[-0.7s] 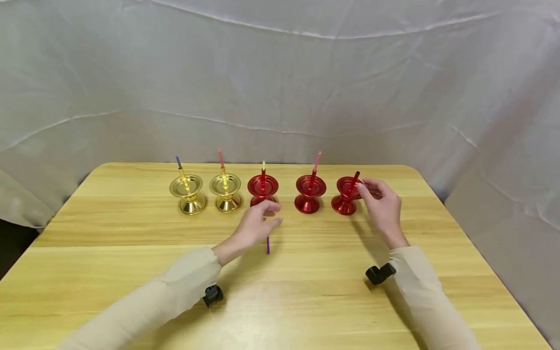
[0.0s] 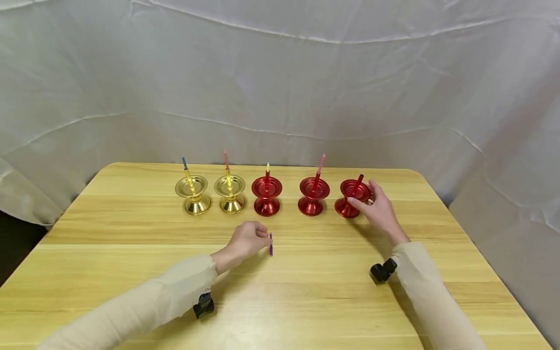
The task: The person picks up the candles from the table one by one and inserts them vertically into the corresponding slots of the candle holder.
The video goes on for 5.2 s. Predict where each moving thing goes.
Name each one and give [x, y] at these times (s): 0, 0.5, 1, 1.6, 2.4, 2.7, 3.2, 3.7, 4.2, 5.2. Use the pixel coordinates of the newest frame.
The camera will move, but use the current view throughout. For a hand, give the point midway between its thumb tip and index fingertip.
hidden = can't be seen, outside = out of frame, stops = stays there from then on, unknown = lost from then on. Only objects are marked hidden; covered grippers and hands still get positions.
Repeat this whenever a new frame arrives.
purple candle: [271, 244] [270, 245] [271, 234] [298, 210] [343, 182] [358, 172] [368, 164] [366, 165] [364, 168] [365, 172]
left hand: [271, 238] [271, 244] [277, 230] [302, 206] [349, 179] [363, 168] [372, 160] [370, 162] [368, 166] [359, 201]

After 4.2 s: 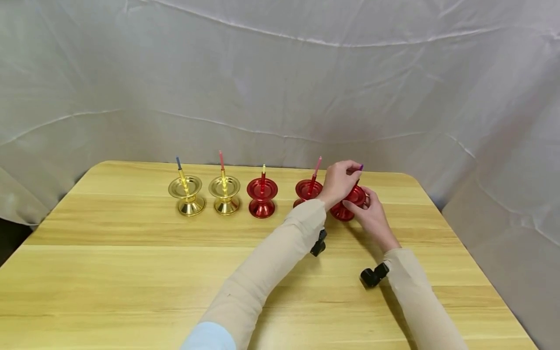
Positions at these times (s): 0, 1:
left hand: [363, 169] [355, 204]

